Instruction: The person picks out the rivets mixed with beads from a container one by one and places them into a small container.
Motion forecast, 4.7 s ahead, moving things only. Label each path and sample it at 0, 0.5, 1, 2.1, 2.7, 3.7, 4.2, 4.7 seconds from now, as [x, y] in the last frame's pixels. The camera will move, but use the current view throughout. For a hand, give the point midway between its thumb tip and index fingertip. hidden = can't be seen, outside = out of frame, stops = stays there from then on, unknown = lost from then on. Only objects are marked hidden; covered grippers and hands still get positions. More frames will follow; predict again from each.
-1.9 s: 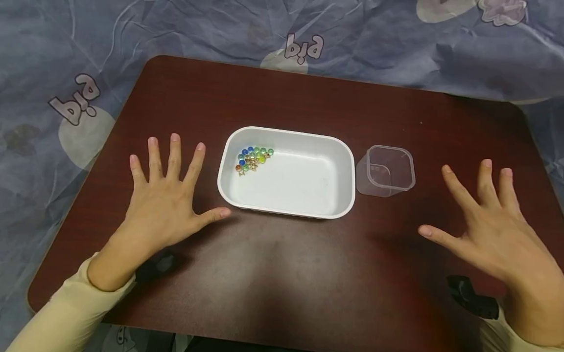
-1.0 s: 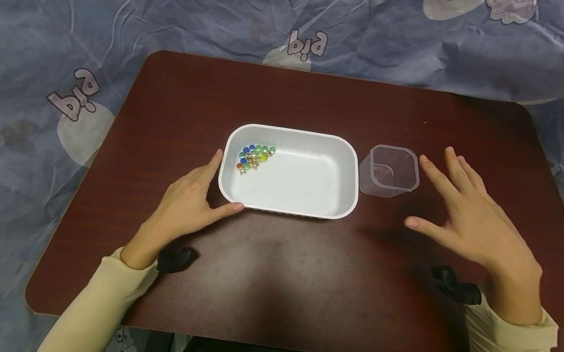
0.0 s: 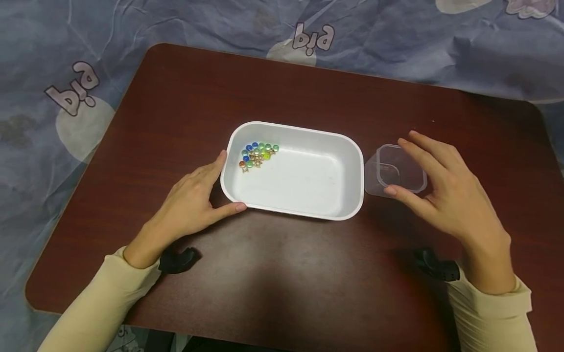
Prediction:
right hand: [401, 168] [387, 159] [375, 155] [356, 144] [347, 140] [325, 134] [309, 123] [290, 121]

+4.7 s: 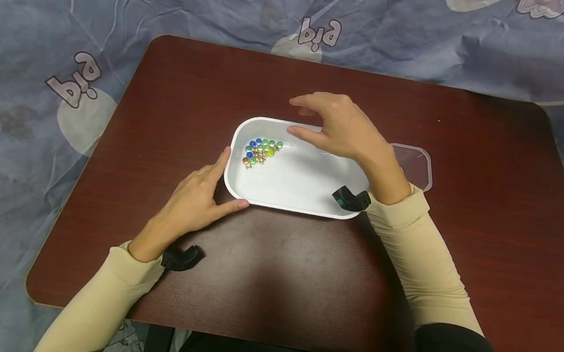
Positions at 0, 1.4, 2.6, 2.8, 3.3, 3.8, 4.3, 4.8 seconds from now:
small gold rivet: [248, 165] [248, 165] [248, 165] [249, 175] [252, 180] [255, 180] [258, 180] [258, 177]
right hand: [297, 118] [259, 137] [256, 167] [257, 172] [260, 182] [265, 177] stops

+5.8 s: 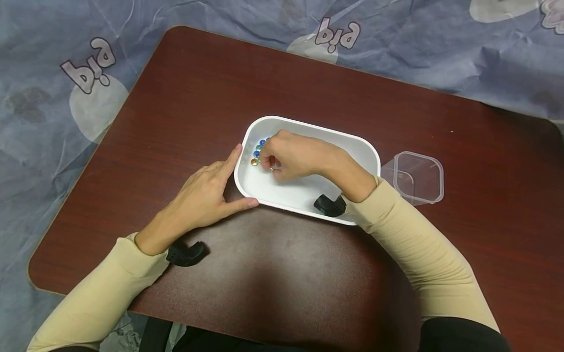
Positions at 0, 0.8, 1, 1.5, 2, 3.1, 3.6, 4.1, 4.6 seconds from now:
small gold rivet: [274, 170] [301, 155] [311, 157] [328, 156] [355, 147] [447, 133] [460, 137] hidden hidden
right hand: [281, 169] [309, 158] [317, 159] [335, 158] [364, 150] [454, 139] [466, 144] [464, 147] [455, 146]

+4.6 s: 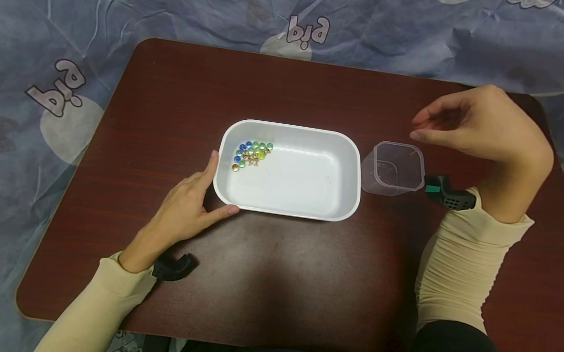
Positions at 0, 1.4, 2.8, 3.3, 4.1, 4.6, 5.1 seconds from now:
right hand: [423, 133] [378, 127] [288, 108] [277, 133] [277, 155] [276, 160] [274, 161]

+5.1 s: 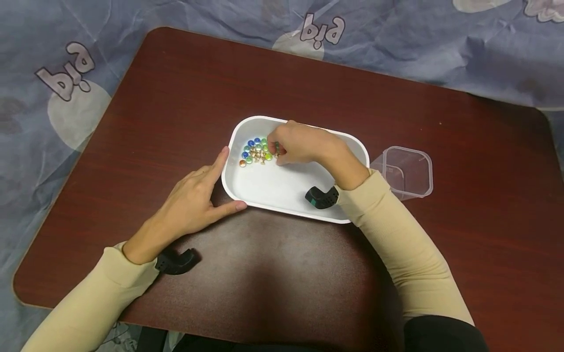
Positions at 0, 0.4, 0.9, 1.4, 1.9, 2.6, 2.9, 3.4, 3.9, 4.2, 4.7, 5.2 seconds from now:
small gold rivet: hidden [277, 155] [280, 158] [278, 158] [278, 151] [293, 143] [311, 139] [340, 130] [383, 125] [398, 126] [425, 124] [443, 125]
right hand: [284, 159] [285, 158] [293, 157] [290, 156] [290, 149] [305, 144] [322, 141] [351, 134] [393, 130] [409, 132] [434, 131] [450, 132]

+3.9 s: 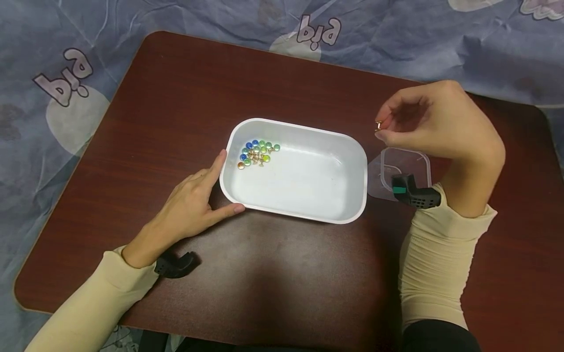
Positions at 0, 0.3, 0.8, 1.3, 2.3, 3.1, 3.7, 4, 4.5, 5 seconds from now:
small gold rivet: [378, 126] [393, 127] [420, 124] [438, 125] hidden hidden hidden hidden hidden hidden
right hand: [389, 131] [404, 133] [430, 131] [446, 132] [451, 134] [429, 125] [409, 122] [392, 124] [366, 125] [337, 123]

